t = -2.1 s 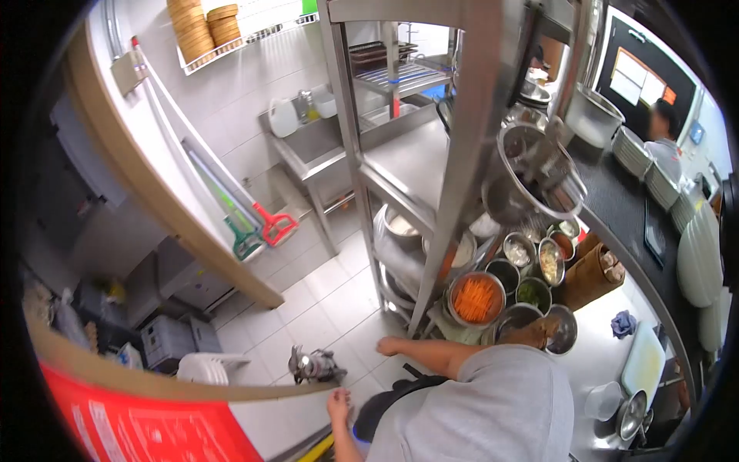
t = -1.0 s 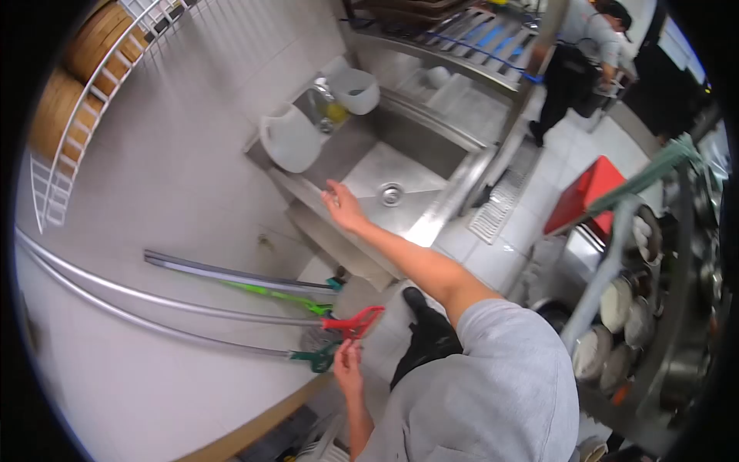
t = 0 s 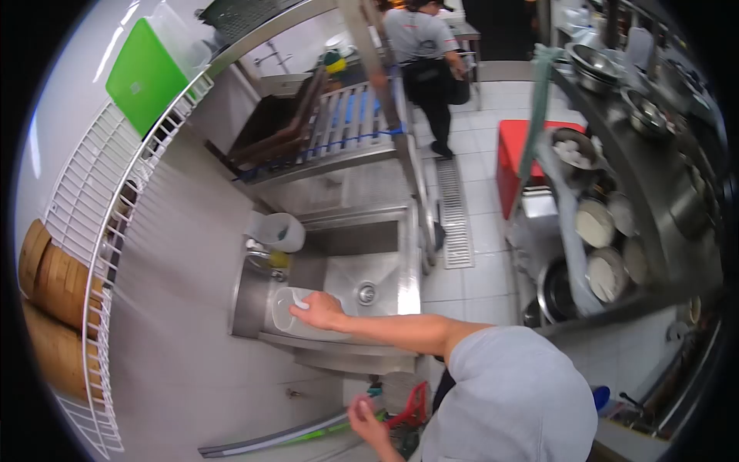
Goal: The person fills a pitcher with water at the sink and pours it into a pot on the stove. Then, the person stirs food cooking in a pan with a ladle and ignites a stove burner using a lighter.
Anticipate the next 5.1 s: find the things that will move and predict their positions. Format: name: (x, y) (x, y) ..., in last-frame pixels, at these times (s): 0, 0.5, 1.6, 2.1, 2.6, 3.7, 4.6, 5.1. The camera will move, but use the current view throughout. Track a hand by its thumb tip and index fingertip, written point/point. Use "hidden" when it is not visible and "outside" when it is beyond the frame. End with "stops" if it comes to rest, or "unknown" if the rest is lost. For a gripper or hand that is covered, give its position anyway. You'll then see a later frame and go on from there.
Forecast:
translucent white plastic pitcher: (303, 312) (533, 388) hidden hidden hidden hidden hidden hidden
left hand: (362, 404)/(359, 397) (462, 386)/(465, 383) (709, 329)/(704, 334) unknown
right hand: (292, 308)/(309, 313) (556, 385)/(555, 382) unknown

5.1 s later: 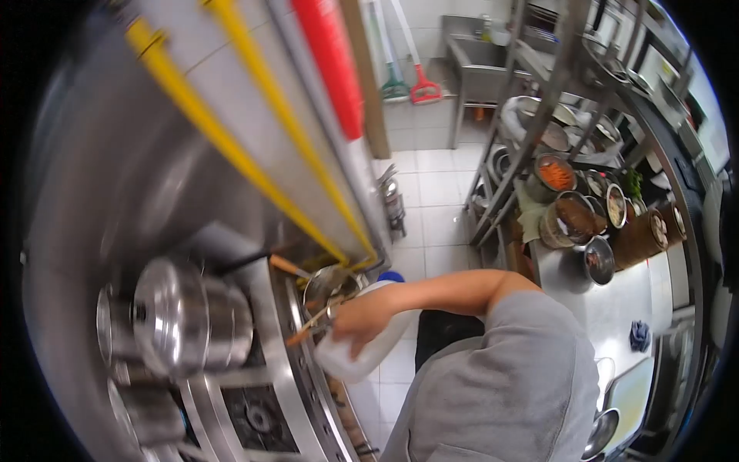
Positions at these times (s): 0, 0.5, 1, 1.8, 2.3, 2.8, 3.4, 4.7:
translucent white plastic pitcher: (363, 337) (456, 135) (471, 55) (488, 40) (491, 49) (482, 60) (483, 69) (483, 70)
left hand: (366, 389)/(372, 390) (426, 199)/(429, 205) (444, 73)/(448, 78) (467, 31)/(463, 34) (483, 30)/(479, 32) (474, 34)/(474, 37) (473, 36)/(475, 41) (482, 31)/(483, 31)
right hand: (356, 361)/(351, 341) (458, 131)/(463, 129) (471, 57)/(477, 57) (489, 39)/(495, 42) (489, 45)/(494, 48) (482, 56)/(486, 59) (480, 62)/(484, 68) (497, 123)/(497, 131)

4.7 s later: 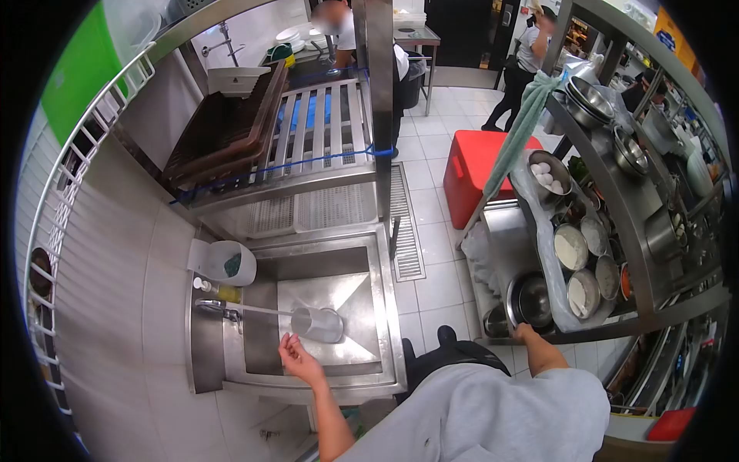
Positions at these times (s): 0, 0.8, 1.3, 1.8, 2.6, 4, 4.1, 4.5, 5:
left hand: (294, 341)/(288, 335) (423, 337)/(414, 323) (530, 364)/(523, 350) (451, 390)/(436, 385) (533, 373)/(523, 371) (665, 279)/(666, 267) (666, 277)/(667, 265) (671, 270)/(670, 256) (672, 263)/(669, 250)
right hand: (510, 332)/(516, 332) (501, 339)/(502, 339) (531, 384)/(529, 387) (545, 398)/(543, 400) (572, 373)/(567, 376) (645, 344)/(642, 344) (651, 334)/(648, 334) (686, 258)/(685, 257) (691, 224)/(694, 219)

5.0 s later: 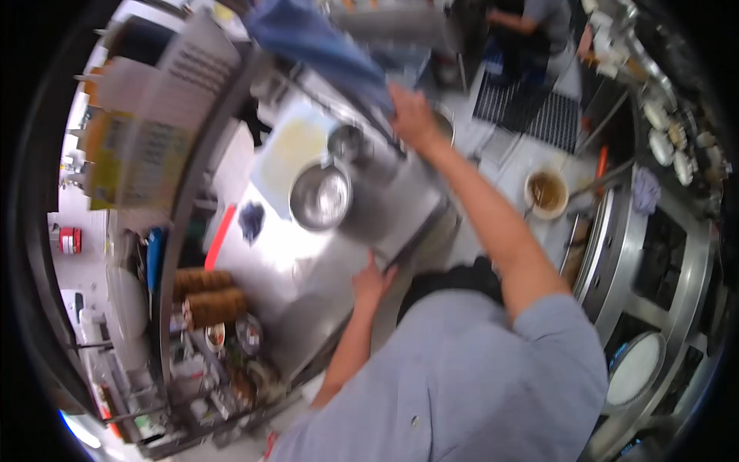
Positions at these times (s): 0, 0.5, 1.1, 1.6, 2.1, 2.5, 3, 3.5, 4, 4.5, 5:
left hand: (396, 268)/(366, 248) (392, 268)/(370, 248) (394, 264)/(380, 259) stops
right hand: (390, 112)/(389, 84) (393, 123)/(395, 98) (406, 133)/(415, 109) (397, 138)/(416, 122) (397, 136)/(414, 121) (398, 135)/(414, 121) (400, 136)/(415, 123) (401, 135)/(416, 122) (401, 137)/(415, 119) (402, 139)/(414, 121) (396, 145)/(410, 124)

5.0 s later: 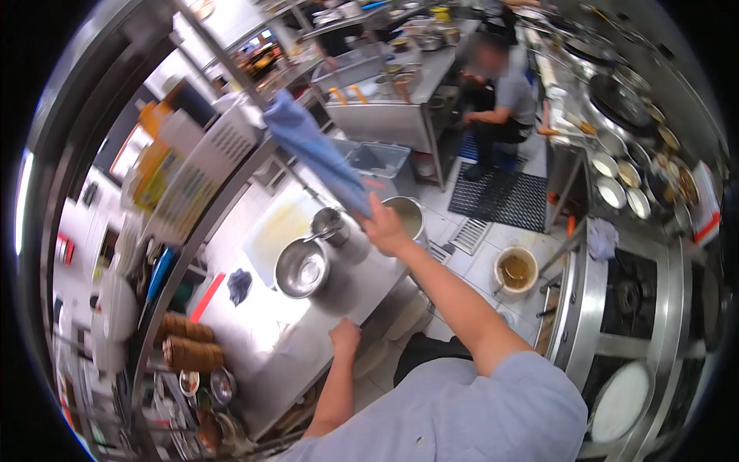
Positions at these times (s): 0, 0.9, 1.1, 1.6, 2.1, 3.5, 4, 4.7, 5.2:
left hand: (358, 329)/(349, 327) (353, 327)/(348, 326) (356, 328)/(352, 327) (354, 332)/(348, 329) (356, 341)/(351, 337) (352, 336)/(350, 334) (354, 333)/(350, 329) (357, 307)/(364, 300) (408, 334)/(402, 312)
right hand: (356, 219)/(367, 203) (349, 210)/(357, 200) (351, 212)/(359, 199) (359, 207)/(368, 196) (361, 211)/(368, 208) (350, 221)/(362, 202) (342, 228)/(354, 207) (360, 256)/(370, 231) (425, 437)/(424, 436)

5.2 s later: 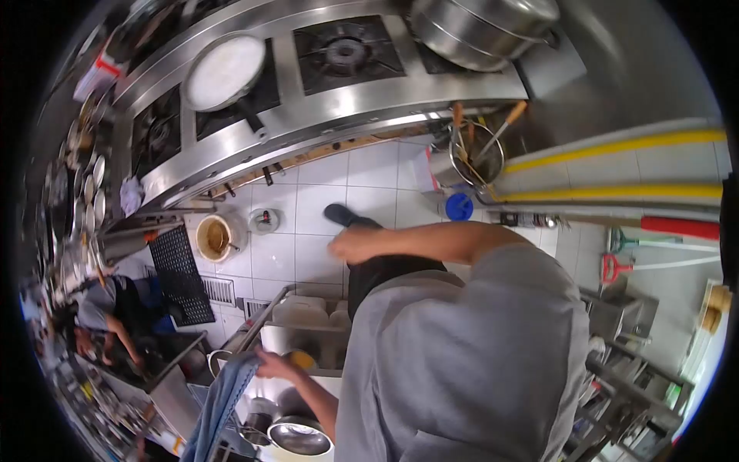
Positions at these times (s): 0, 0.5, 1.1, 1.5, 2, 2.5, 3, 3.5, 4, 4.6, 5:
steel ladle with wooden handle: (458, 133) (470, 120) (489, 146) (476, 180) (462, 174) (449, 199) (306, 69) (242, 53) (247, 53) (258, 40) (247, 54)
left hand: (256, 345)/(249, 356) (262, 155)/(269, 158) (256, 106)/(270, 103) (258, 115)/(255, 128) (263, 115)/(260, 125) (234, 136)/(254, 142) (249, 212)/(251, 217) (303, 291)/(309, 297) (275, 258)/(280, 261) (295, 270)/(299, 274) (296, 275)/(300, 278)
right hand: (338, 257)/(340, 255) (461, 117)/(470, 111) (504, 156)/(513, 154) (478, 199)/(482, 204) (453, 195)/(454, 202) (432, 218)/(436, 225) (340, 101)/(350, 103) (275, 61)/(286, 58) (275, 62)/(283, 72) (284, 55)/(296, 55) (264, 67)/(274, 75)

